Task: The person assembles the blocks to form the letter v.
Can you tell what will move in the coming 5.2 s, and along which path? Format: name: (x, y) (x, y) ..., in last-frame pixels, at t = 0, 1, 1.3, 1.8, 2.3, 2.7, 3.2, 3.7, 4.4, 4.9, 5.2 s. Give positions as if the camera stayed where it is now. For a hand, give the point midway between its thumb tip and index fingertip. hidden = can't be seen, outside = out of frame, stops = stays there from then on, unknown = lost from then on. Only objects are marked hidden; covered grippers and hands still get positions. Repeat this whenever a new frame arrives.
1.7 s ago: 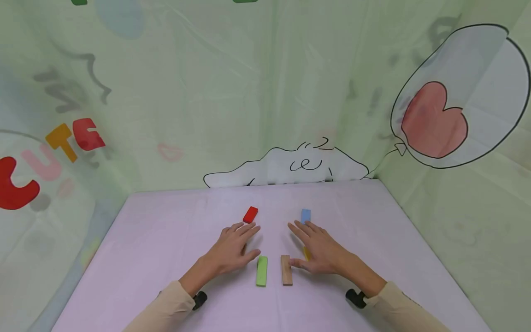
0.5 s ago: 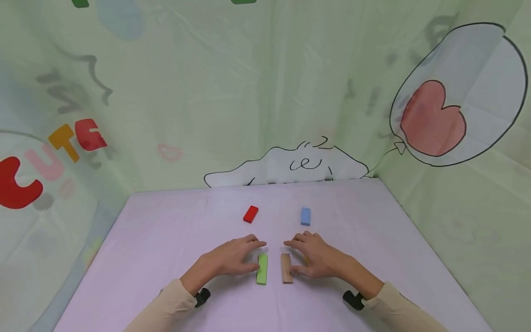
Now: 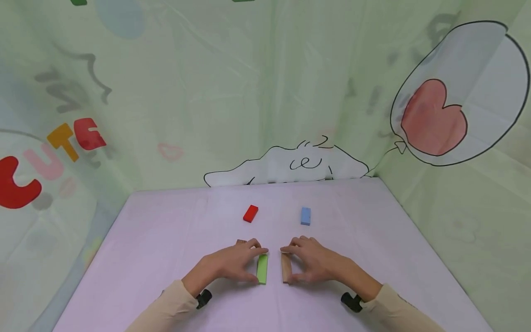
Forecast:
long green block: (262, 269) (262, 269) (262, 269) (261, 265) (262, 256) (264, 255) (264, 253) (266, 253) stops
long light wooden block: (286, 267) (287, 268) (286, 268) (286, 266) (284, 259) (285, 256) (284, 253) (283, 253) (280, 255) stops
left hand: (276, 266) (277, 269) (278, 269) (276, 265) (276, 255) (277, 254) (278, 253) (280, 253) (279, 256) stops
right hand: (296, 265) (297, 268) (296, 267) (297, 266) (296, 259) (296, 257) (295, 254) (294, 253) (291, 255) stops

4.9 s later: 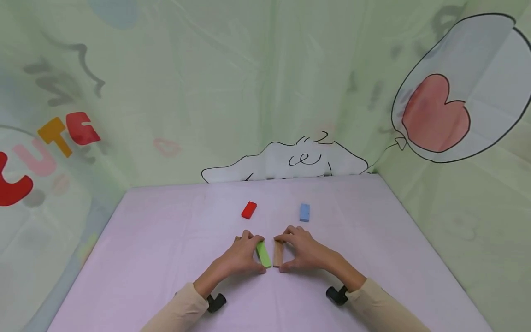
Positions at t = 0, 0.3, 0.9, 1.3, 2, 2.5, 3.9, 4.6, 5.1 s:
right hand: (289, 254) (288, 254) (288, 255) (288, 253) (301, 232) (308, 218) (316, 211) stops

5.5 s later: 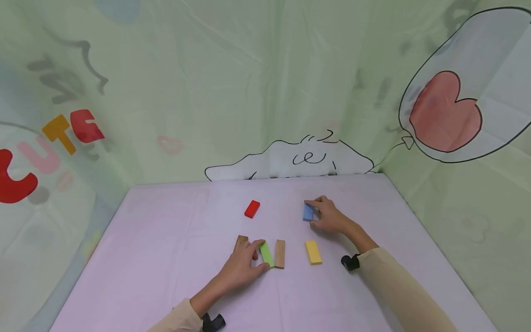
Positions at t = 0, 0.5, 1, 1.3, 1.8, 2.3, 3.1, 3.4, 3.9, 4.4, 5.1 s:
blue block: (308, 212) (308, 212) (308, 213) (308, 214) (306, 215) (303, 218) (298, 223) (296, 225) (292, 227) (288, 229) (285, 230)
right hand: (320, 212) (320, 212) (320, 212) (320, 213) (318, 215) (315, 218) (309, 224) (308, 225) (303, 228) (299, 229) (296, 231)

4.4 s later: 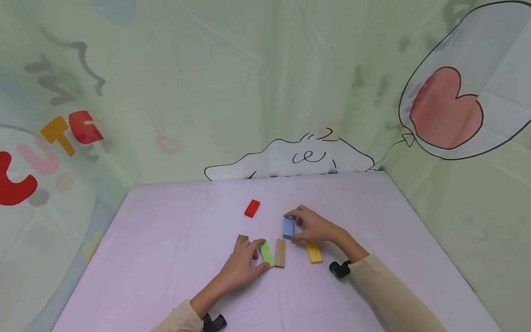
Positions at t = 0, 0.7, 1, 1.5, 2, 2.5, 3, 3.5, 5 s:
right hand: (299, 228) (296, 231) (295, 231) (294, 232) (294, 231) (294, 231) (293, 231) (294, 231) (317, 236)

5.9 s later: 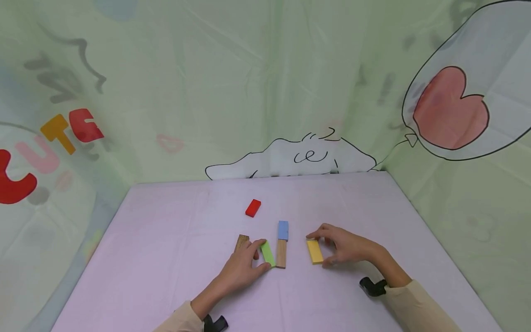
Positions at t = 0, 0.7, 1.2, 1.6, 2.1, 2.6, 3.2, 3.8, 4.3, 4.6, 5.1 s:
yellow block: (314, 251) (314, 251) (314, 251) (314, 251) (311, 243) (307, 236) (304, 229) (300, 225) (300, 222) (299, 219) (298, 216)
right hand: (326, 251) (326, 253) (325, 253) (325, 252) (323, 243) (320, 236) (316, 231) (313, 225) (313, 222) (311, 220) (311, 217)

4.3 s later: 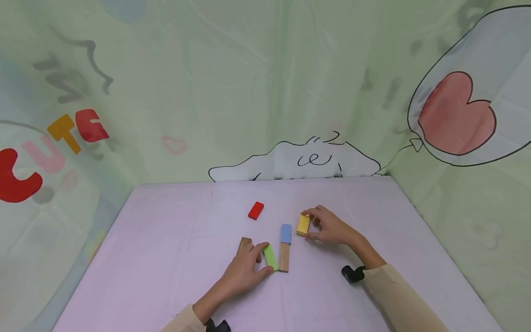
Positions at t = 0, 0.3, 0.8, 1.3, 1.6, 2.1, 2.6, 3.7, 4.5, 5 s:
yellow block: (303, 225) (302, 222) (301, 219) (298, 216) (296, 215) (292, 214) (289, 215) stops
right hand: (316, 225) (314, 223) (314, 220) (311, 217) (309, 216) (304, 215) stops

